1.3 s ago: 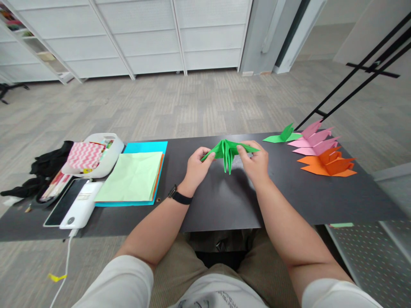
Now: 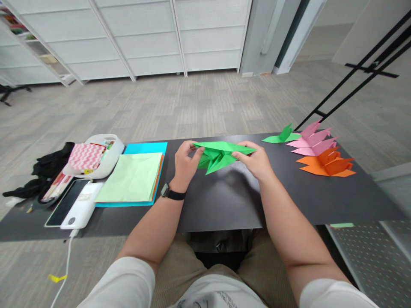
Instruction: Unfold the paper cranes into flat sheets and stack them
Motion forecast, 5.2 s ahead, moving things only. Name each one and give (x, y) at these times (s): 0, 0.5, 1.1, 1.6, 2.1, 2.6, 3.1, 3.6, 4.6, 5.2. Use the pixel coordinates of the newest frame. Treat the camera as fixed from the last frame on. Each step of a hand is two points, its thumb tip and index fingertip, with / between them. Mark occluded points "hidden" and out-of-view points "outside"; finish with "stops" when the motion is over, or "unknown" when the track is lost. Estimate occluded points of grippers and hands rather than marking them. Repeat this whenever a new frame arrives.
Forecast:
green origami paper: (220, 154) (216, 159) (215, 162) (212, 164) (219, 162) (229, 164) (246, 178) (223, 178) (216, 177) (217, 173)
left hand: (203, 147)/(199, 148) (198, 147)/(197, 149) (198, 151)/(193, 156) (199, 152)/(197, 156) (197, 153)/(195, 157) (203, 165)/(202, 167) (216, 167)/(224, 155) (198, 153)/(199, 151) (216, 176)/(216, 167) (217, 177)/(214, 163)
right hand: (231, 154)/(234, 150) (228, 163)/(228, 155) (236, 155)/(238, 145) (227, 167)/(222, 151) (239, 180)/(232, 180) (250, 182)/(249, 183) (271, 189)/(274, 186) (255, 157)/(253, 157) (229, 160)/(233, 161) (229, 168)/(228, 153)

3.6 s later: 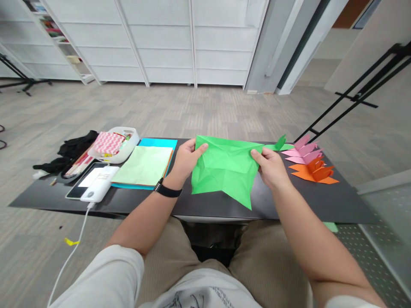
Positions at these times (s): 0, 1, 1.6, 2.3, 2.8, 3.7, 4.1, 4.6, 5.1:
green origami paper: (225, 168) (218, 173) (218, 170) (218, 173) (213, 172) (216, 171) (214, 171) (204, 143) (143, 161)
left hand: (208, 145)/(207, 145) (218, 171)/(218, 165) (218, 173)/(217, 161) (214, 167)/(211, 153) (199, 171)/(199, 158) (208, 191)/(209, 174) (214, 192)/(213, 192) (181, 148)/(181, 150) (125, 173)/(121, 174)
right hand: (252, 152)/(250, 154) (230, 159)/(233, 161) (229, 165)/(230, 153) (224, 177)/(223, 159) (223, 177)/(223, 159) (225, 182)/(223, 160) (229, 159)/(227, 158) (254, 150)/(250, 151) (247, 152)/(245, 154)

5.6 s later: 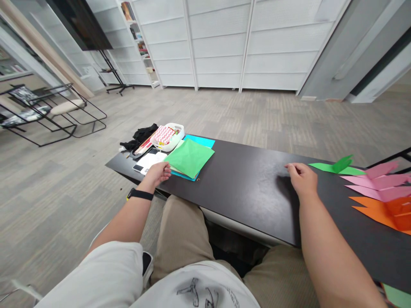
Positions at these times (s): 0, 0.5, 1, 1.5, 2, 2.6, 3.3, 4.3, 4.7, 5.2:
green origami paper: (189, 158) (191, 159) (193, 156) (188, 154) (180, 155) (178, 155) (187, 156) (191, 156) stops
left hand: (169, 163)/(168, 167) (174, 169)/(177, 166) (177, 165)/(180, 164) (179, 166)/(184, 164) (169, 166)/(175, 164) (170, 167)/(172, 169) (191, 163)/(194, 155) (198, 155)/(198, 145) (192, 157)/(191, 147) (193, 161)/(193, 151)
right hand: (290, 167)/(286, 168) (290, 167)/(286, 168) (279, 165)/(276, 166) (195, 167)/(193, 167) (193, 166)/(193, 168) (189, 169)/(189, 171) (190, 173)/(189, 171) (195, 171)/(200, 160) (195, 171)/(200, 159) (204, 162)/(207, 154)

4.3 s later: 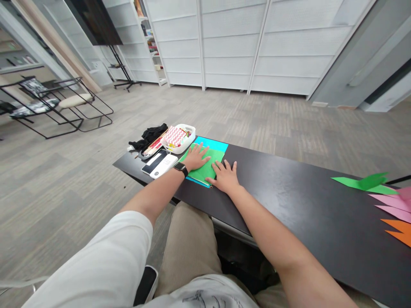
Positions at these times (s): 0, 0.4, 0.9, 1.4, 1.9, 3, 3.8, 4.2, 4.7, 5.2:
green paper crane: (367, 184) (367, 184) (367, 184) (367, 184) (367, 184) (367, 184) (264, 178) (267, 175) (270, 181) (268, 184)
left hand: (209, 159)/(209, 149) (203, 161)/(202, 150) (204, 165)/(204, 155) (202, 165)/(203, 156) (213, 162)/(213, 152) (274, 171)/(275, 167) (277, 170)/(274, 169) (279, 166)/(274, 168) (284, 173)/(278, 174) (283, 171)/(274, 174)
right hand: (207, 176)/(212, 164) (207, 176)/(212, 164) (218, 168)/(220, 159) (219, 168)/(219, 162) (217, 168)/(216, 160) (379, 188)/(394, 187) (273, 170)/(276, 171) (281, 170)/(283, 164) (288, 166)/(285, 167) (286, 166)/(283, 169)

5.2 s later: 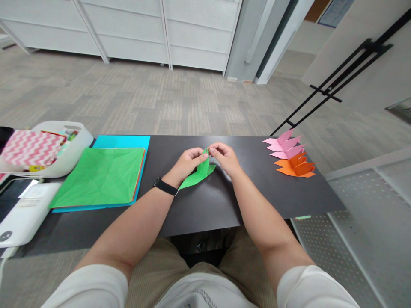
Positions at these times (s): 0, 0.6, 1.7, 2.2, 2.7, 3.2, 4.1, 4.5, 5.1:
green paper crane: (201, 171) (196, 169) (210, 152) (204, 149) (205, 151) (208, 146) (209, 145) (209, 146) (206, 149)
left hand: (209, 155)/(203, 160) (202, 149)/(199, 150) (209, 157)/(205, 158) (205, 151)/(201, 150) (205, 151)/(203, 153) (205, 153)/(204, 151) (207, 154)/(204, 150) (206, 153)/(203, 152) (203, 149)/(197, 146)
right hand: (209, 150)/(209, 152) (201, 164)/(206, 164) (213, 148)/(215, 150) (208, 151)/(208, 153) (206, 153)/(208, 151) (210, 148)/(211, 150) stops

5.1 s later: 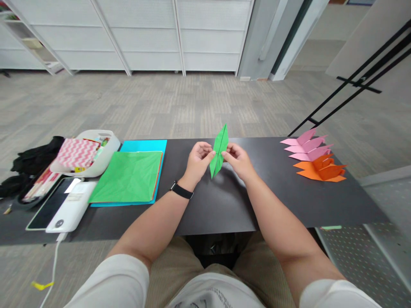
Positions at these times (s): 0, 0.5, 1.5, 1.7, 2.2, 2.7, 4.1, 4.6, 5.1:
left hand: (216, 152)/(210, 148) (220, 155)/(213, 154) (217, 153)/(215, 149) (220, 156)/(218, 153) (221, 158)/(215, 157) (221, 160)/(216, 158) (217, 151)/(215, 152) (214, 150)/(213, 151) (216, 153)/(215, 154)

